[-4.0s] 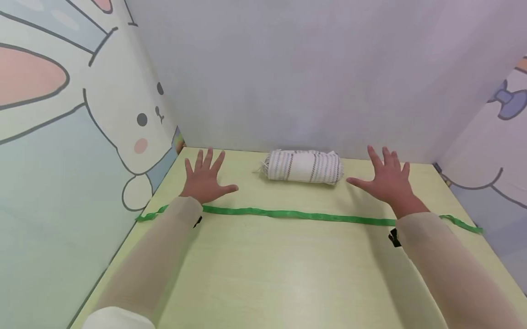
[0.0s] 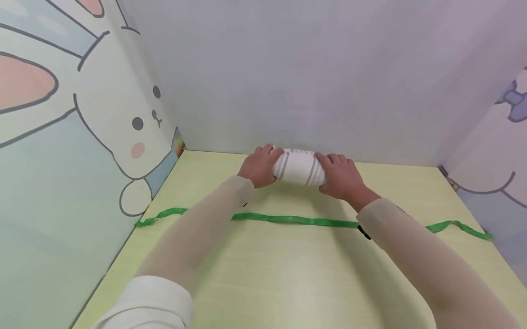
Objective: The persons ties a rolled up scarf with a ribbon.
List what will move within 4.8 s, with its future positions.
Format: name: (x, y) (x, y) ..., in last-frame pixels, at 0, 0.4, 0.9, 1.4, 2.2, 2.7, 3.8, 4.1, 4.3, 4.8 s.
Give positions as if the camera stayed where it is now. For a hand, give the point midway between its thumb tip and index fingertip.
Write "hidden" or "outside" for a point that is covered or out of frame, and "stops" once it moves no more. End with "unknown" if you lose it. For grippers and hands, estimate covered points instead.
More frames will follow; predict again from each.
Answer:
rolled striped white scarf: (298, 167) (296, 172) (294, 176) (295, 182) (293, 195) (294, 207) (299, 216) (300, 221) (299, 220) (298, 225)
left hand: (280, 164) (275, 170) (271, 172) (265, 177) (259, 188) (260, 191) (280, 192) (286, 202) (283, 202) (288, 204)
right hand: (320, 172) (319, 178) (322, 185) (322, 193) (327, 214) (324, 225) (323, 241) (321, 245) (319, 248) (312, 253)

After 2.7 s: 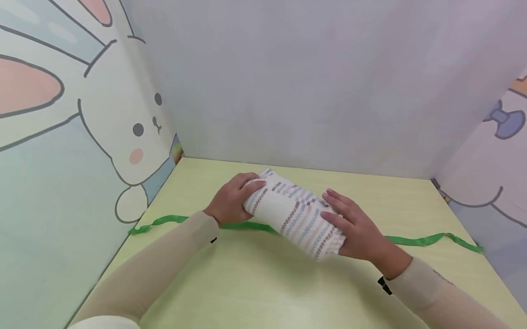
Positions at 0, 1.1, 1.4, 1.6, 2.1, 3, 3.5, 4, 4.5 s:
rolled striped white scarf: (295, 214) (300, 223) (301, 228) (299, 228) (298, 232) stops
left hand: (261, 198) (280, 200) (286, 210) (283, 210) (288, 211) (296, 207) (296, 208) stops
right hand: (324, 232) (323, 248) (322, 252) (320, 255) (313, 260) (310, 264) (306, 263) stops

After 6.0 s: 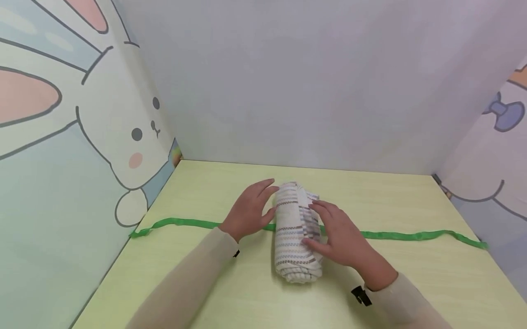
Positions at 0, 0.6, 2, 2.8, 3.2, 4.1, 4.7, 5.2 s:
green ribbon: (271, 227) (271, 227) (269, 228) (269, 225) (269, 224) (270, 219) (271, 212) (274, 209)
left hand: (276, 200) (270, 216) (264, 232) (254, 231) (252, 227) (259, 214) (271, 209) (275, 211)
right hand: (309, 225) (324, 214) (321, 237) (329, 232) (328, 227) (327, 214) (321, 211) (320, 213)

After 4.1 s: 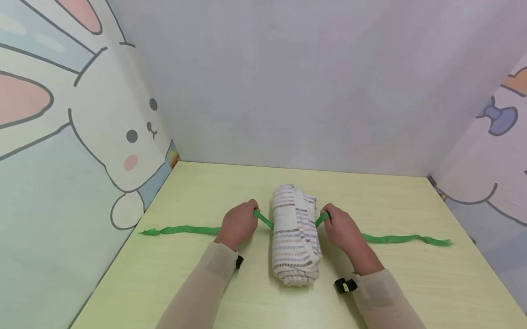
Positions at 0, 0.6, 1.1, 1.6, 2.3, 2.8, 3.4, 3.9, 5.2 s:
green ribbon: (267, 222) (268, 215) (272, 212) (277, 216) (278, 220) (281, 218) (283, 217) (281, 213) (276, 207)
left hand: (256, 216) (268, 211) (273, 213) (275, 217) (275, 233) (278, 231) (282, 230) (275, 215) (275, 211)
right hand: (324, 217) (317, 213) (316, 216) (319, 225) (318, 231) (310, 222) (308, 221) (306, 220) (315, 214)

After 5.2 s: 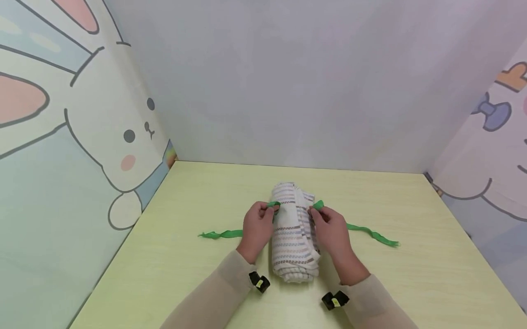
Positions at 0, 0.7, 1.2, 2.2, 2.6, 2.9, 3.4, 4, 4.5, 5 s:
green ribbon: (274, 205) (268, 217) (269, 216) (273, 206) (277, 202) (277, 196) (282, 196) (294, 196) stops
left hand: (273, 209) (260, 206) (262, 204) (268, 192) (277, 194) (282, 195) (289, 195) (301, 197) (294, 195) (295, 195)
right hand: (312, 212) (322, 207) (324, 205) (321, 199) (312, 202) (309, 201) (302, 205) (294, 204) stops

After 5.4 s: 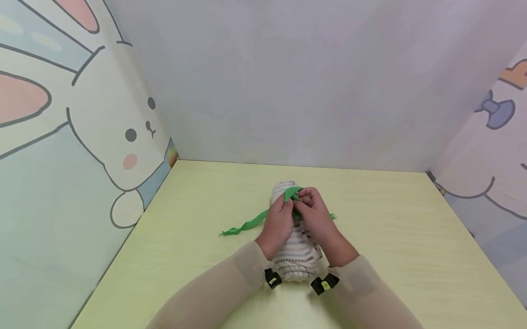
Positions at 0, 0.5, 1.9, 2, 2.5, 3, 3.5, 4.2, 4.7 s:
green ribbon: (293, 194) (292, 210) (289, 208) (289, 208) (290, 208) stops
left hand: (295, 194) (285, 200) (255, 195) (252, 191) (235, 180) (212, 179) (200, 184) (194, 199) (198, 207)
right hand: (298, 199) (304, 197) (332, 186) (334, 185) (347, 183) (368, 187) (386, 191) (399, 202) (386, 209)

